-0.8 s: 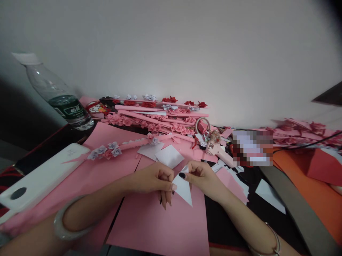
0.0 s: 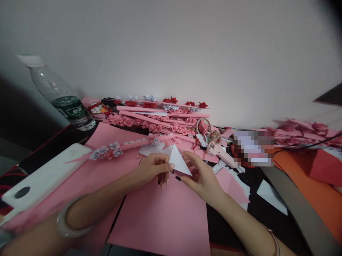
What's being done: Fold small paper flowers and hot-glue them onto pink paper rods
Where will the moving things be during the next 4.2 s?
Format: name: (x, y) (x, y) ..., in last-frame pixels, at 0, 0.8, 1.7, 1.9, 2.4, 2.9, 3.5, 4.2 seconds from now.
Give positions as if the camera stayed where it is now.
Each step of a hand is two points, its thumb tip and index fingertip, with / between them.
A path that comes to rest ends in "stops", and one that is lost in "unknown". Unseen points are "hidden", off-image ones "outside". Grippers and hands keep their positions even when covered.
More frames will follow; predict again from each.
small white paper square: (178, 161) (178, 161) (179, 169) (180, 184) (173, 211) (180, 161) (180, 170) (178, 176)
left hand: (177, 166)/(168, 173) (179, 168)/(179, 166) (170, 161)/(179, 163) (174, 161)/(177, 165) (170, 155)/(172, 154) (178, 167)/(178, 167) (169, 157)/(176, 163) (174, 174)/(178, 177)
right hand: (181, 175)/(183, 152) (189, 166)/(180, 157) (194, 164)/(186, 165) (190, 164)/(184, 166) (172, 203)/(176, 191) (188, 163)/(189, 162) (197, 163)/(185, 166) (183, 173)/(179, 176)

